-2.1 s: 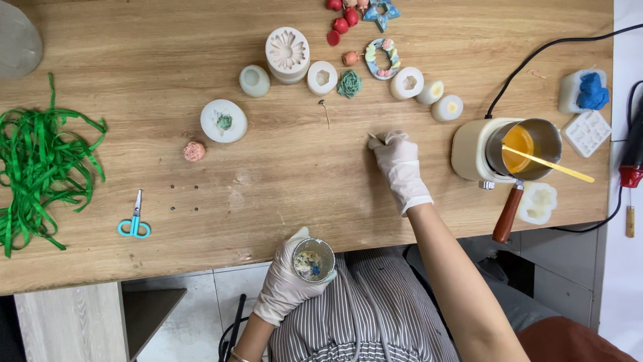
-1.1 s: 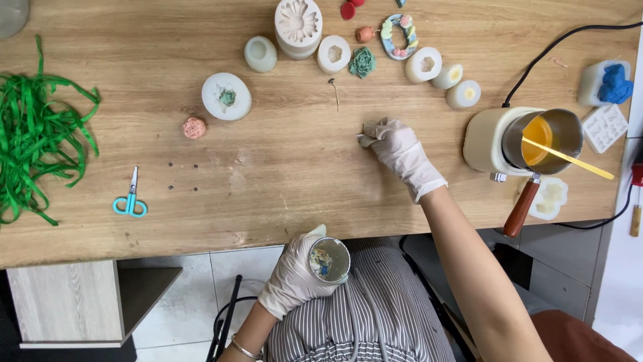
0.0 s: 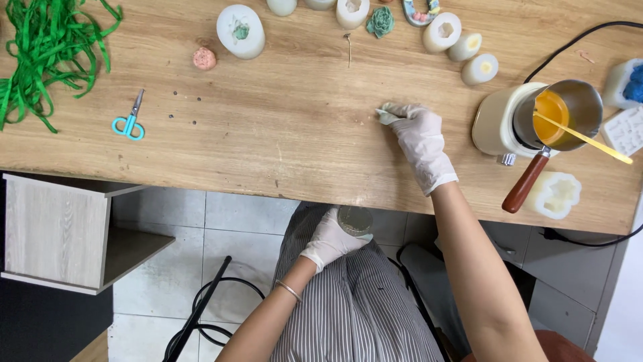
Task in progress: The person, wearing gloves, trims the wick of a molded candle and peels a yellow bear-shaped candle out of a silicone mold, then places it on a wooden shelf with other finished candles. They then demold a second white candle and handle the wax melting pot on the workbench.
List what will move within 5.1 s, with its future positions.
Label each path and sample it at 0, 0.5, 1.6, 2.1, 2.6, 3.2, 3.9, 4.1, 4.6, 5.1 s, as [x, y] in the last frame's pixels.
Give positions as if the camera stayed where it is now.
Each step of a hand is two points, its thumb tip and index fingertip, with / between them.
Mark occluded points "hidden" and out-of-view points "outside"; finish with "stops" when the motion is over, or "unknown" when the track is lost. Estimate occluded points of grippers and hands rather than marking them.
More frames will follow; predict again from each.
glass cup with wax scraps: [355, 219] [353, 230] [345, 228] [337, 216] [343, 219] [348, 218] [350, 216] [350, 214] [351, 207] [346, 153]
small white scraper piece: [380, 112] [360, 139] stops
crumpled white tissue: hidden hidden [408, 211] [342, 171] [354, 163] [387, 157] [385, 155] [401, 162] [443, 181] [443, 181]
left hand: [373, 235]/[357, 211] [372, 250]/[354, 214] [364, 246]/[342, 213] [357, 229]/[327, 198] [357, 234]/[334, 200] [366, 233]/[343, 199] [369, 233]/[347, 200] [370, 238]/[349, 205] [372, 234]/[362, 187] [365, 178]/[349, 128]
right hand: [378, 119]/[382, 109] [429, 150]/[457, 126] [422, 212]/[429, 199] [349, 188]/[348, 163] [360, 180]/[354, 164] [385, 180]/[385, 164] [385, 169]/[380, 160] [362, 226]/[353, 218] [474, 193]/[481, 183] [513, 188]/[558, 201]

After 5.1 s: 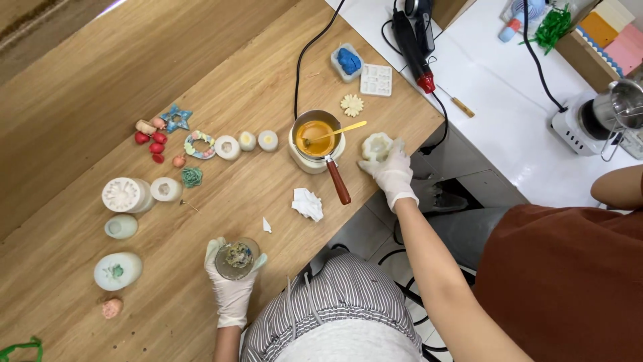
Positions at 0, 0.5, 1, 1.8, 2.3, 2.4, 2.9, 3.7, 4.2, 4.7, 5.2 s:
small white scraper piece: [266, 225] hidden hidden hidden hidden hidden hidden hidden [304, 163] stops
white two-cavity silicone mold: [378, 150] [376, 137] [266, 256] [205, 307] [263, 188] [282, 166] [325, 132] [320, 125] [314, 123] [313, 127] [309, 127]
left hand: [263, 262]/[216, 246] [294, 223]/[282, 195] [225, 256]/[255, 224] [162, 317]/[198, 276] [230, 176]/[263, 165] [254, 153]/[285, 148] [327, 133]/[325, 124] [314, 126]/[318, 124] [306, 121]/[313, 119] [308, 122]/[315, 120] [293, 118]/[301, 114]
right hand: [360, 163]/[395, 140] [345, 160]/[363, 133] [398, 93]/[392, 97] [254, 233]/[259, 228] [282, 172]/[282, 165] [292, 166]/[292, 154] [326, 128]/[328, 115] [330, 124]/[331, 119] [322, 131]/[322, 121] [324, 142]/[326, 133] [328, 131]/[331, 115]

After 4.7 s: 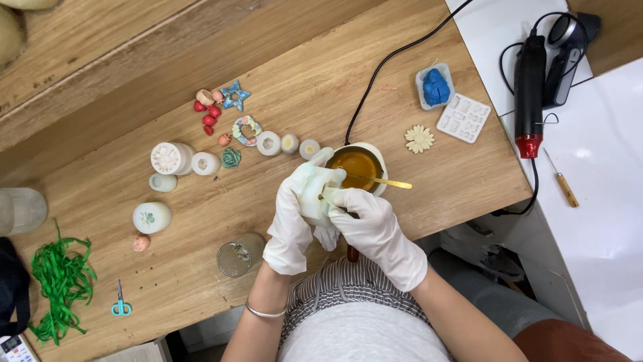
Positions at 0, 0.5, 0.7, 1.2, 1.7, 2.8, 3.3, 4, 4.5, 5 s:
small white scraper piece: [323, 194] [326, 191] [327, 190] [331, 187] hidden [356, 189] [335, 189] hidden hidden hidden
white two-cavity silicone mold: [318, 195] [315, 194] [319, 197] [321, 199] [324, 202] [323, 199] [340, 189] [344, 171] [357, 179] [347, 167]
left hand: [323, 178]/[334, 176] [306, 171]/[321, 164] [314, 174]/[330, 169] [292, 173]/[328, 166] [303, 177]/[331, 174] [298, 170]/[327, 165] [334, 151]/[345, 158] [343, 152]/[348, 138] [363, 164]/[355, 122] [350, 152]/[345, 113]
right hand: [331, 208]/[334, 203] [335, 203]/[341, 191] [332, 205]/[335, 199] [336, 204]/[347, 204] [340, 212]/[342, 206] [359, 192]/[357, 177] [347, 183]/[338, 183] [382, 154]/[384, 142] [506, 152]/[487, 147] [390, 167]/[379, 172]

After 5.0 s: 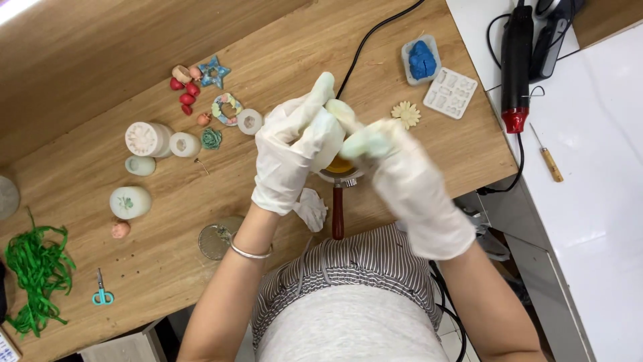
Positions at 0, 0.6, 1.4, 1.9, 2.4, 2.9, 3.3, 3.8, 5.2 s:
small white scraper piece: hidden [425, 127] [400, 142] stops
white two-cavity silicone mold: [327, 139] [301, 153] [281, 146] [261, 158] [367, 196] [445, 142] [450, 171] stops
long gold spoon: [363, 157] [363, 157] [363, 157] [363, 157] [363, 157] [363, 157] [323, 150] [322, 149] [329, 151]
steel melting pot with wooden handle: [340, 164] [340, 164] [340, 164] [340, 164] [340, 164] [340, 164] [311, 146] [318, 159] [318, 157]
left hand: [330, 125]/[323, 82] [259, 113]/[329, 108] [302, 145]/[273, 110] [287, 142]/[258, 110] [317, 214]/[289, 161] [321, 198]/[290, 189] [339, 212]/[336, 173] [336, 211]/[339, 176] [340, 192]/[335, 184]
right hand: [372, 139]/[362, 145] [426, 128]/[431, 134] [321, 145]/[318, 157] [330, 139]/[327, 120] [389, 195]/[378, 164] [466, 148]/[467, 137] [359, 160]/[337, 132] [363, 137]/[340, 123] [365, 135]/[348, 132]

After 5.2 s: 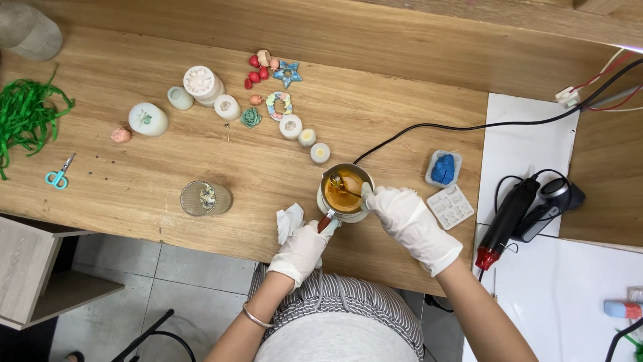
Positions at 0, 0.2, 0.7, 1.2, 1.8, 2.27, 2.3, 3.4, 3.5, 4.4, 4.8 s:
long gold spoon: [353, 192] [356, 188] [359, 183] [359, 185] [355, 179] [357, 181] [357, 179] [348, 197] [346, 196] [360, 186] [364, 197]
left hand: [328, 233]/[327, 225] [340, 220]/[327, 237] [339, 230]/[332, 230] [340, 221]/[326, 239] [324, 234]/[331, 221] [312, 242]/[339, 217] stops
right hand: [377, 203]/[366, 192] [380, 199]/[369, 177] [385, 184]/[373, 165] [385, 187]/[376, 179] [384, 180]/[382, 174] [383, 183]/[391, 187] [384, 182]/[392, 187] [352, 202]/[360, 221] [355, 198]/[357, 218] [387, 202]/[381, 193] [383, 215]/[382, 199]

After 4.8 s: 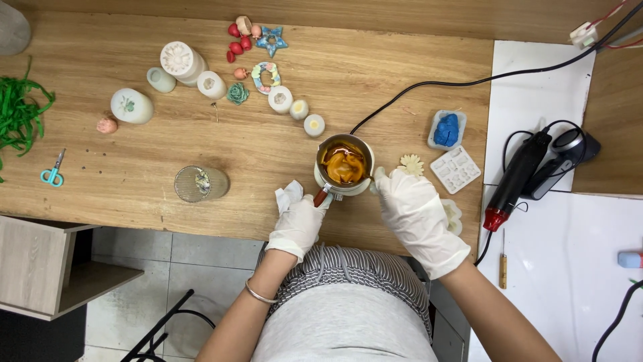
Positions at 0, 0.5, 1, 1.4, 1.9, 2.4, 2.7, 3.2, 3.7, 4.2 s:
long gold spoon: [359, 171] [355, 169] [354, 158] [351, 147] [350, 145] [355, 148] [356, 156] [356, 173] [347, 169] [346, 142]
left hand: [308, 220]/[333, 193] [319, 210]/[321, 200] [324, 205]/[314, 208] [321, 204]/[312, 204] [320, 200]/[311, 205] [321, 203]/[313, 203] [320, 202]/[313, 203] [328, 197]/[314, 202] stops
right hand: [381, 188]/[378, 171] [387, 189]/[362, 161] [389, 162]/[358, 141] [383, 143]/[358, 130] [374, 144]/[359, 130] [382, 149]/[378, 145] [378, 155]/[380, 154] [385, 181]/[385, 181] [349, 165]/[353, 163] [343, 129]/[343, 122]

